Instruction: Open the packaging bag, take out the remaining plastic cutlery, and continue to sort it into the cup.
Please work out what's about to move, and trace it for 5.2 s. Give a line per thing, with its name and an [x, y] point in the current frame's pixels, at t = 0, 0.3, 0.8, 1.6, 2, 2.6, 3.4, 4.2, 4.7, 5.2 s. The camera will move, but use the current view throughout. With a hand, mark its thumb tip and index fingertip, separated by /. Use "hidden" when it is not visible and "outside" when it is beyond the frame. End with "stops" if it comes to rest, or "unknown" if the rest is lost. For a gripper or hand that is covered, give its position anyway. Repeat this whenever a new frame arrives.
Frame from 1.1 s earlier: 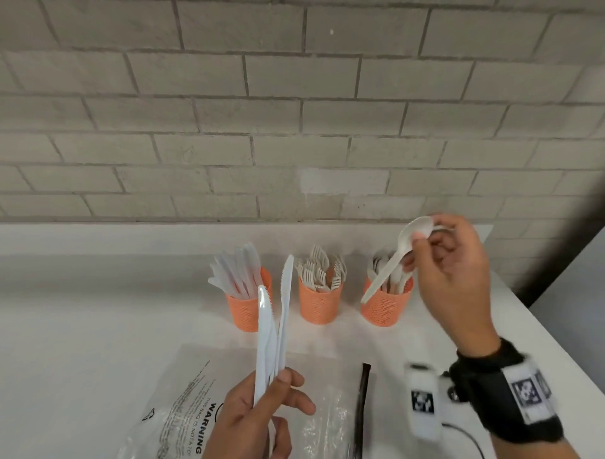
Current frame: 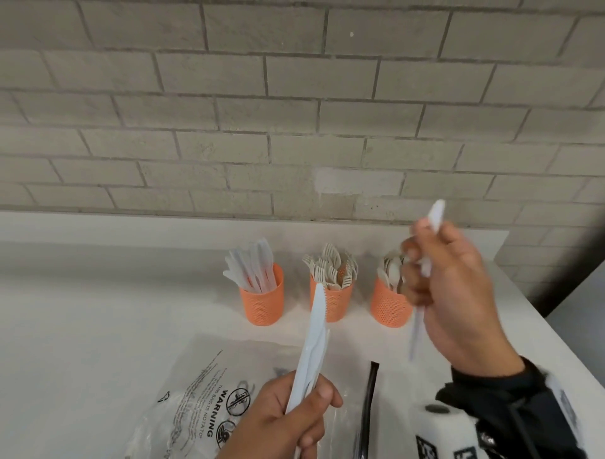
white plastic knife: [425, 270] [399, 298] [385, 329] [282, 245] [248, 263] hidden hidden hidden hidden hidden
white plastic knife: [312, 341] [343, 305] [373, 320] [279, 255] [245, 267] hidden hidden hidden hidden hidden
bunch of white plastic forks: [310, 380] [314, 390] [312, 373] [258, 379] [225, 367] [286, 395] [317, 361] [333, 385] [344, 394] [365, 226]
left hand: [334, 387]/[342, 407] [346, 394]/[351, 409] [337, 380]/[343, 394] [283, 392]/[293, 398] [252, 366]/[259, 381] [306, 379]/[313, 370] [326, 348]/[320, 338] [363, 412]/[358, 362] [355, 414]/[340, 347] [296, 458]/[292, 418]
right hand: [413, 225]/[411, 246] [368, 255]/[370, 274] [339, 302]/[348, 307] [291, 196]/[292, 194] [240, 249]/[250, 235] [301, 377]/[277, 341] [310, 402]/[302, 372] [334, 379]/[329, 352] [330, 386]/[328, 383] [372, 201]/[367, 201]

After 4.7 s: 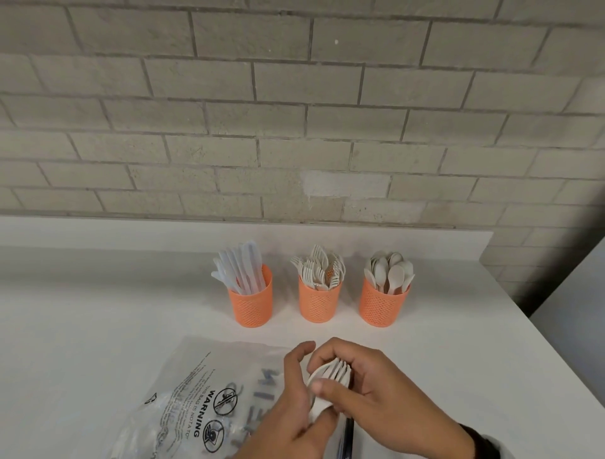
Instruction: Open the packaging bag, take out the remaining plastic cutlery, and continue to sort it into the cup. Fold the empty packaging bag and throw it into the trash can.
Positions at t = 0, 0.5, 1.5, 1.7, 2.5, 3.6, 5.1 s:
bunch of white plastic forks: [326, 390] [349, 227] hidden hidden hidden hidden hidden
clear plastic packaging bag: [236, 407] [236, 407] [229, 457] outside outside [318, 402] outside
left hand: [337, 409]/[323, 344] [279, 453]/[275, 414] outside outside outside/[229, 420] [224, 407]/[209, 440] [219, 457]/outside
right hand: [312, 382]/[310, 378] [355, 202]/[350, 202] [258, 369]/[268, 332] [292, 387]/[291, 355] outside/[336, 417] outside/[342, 409] outside

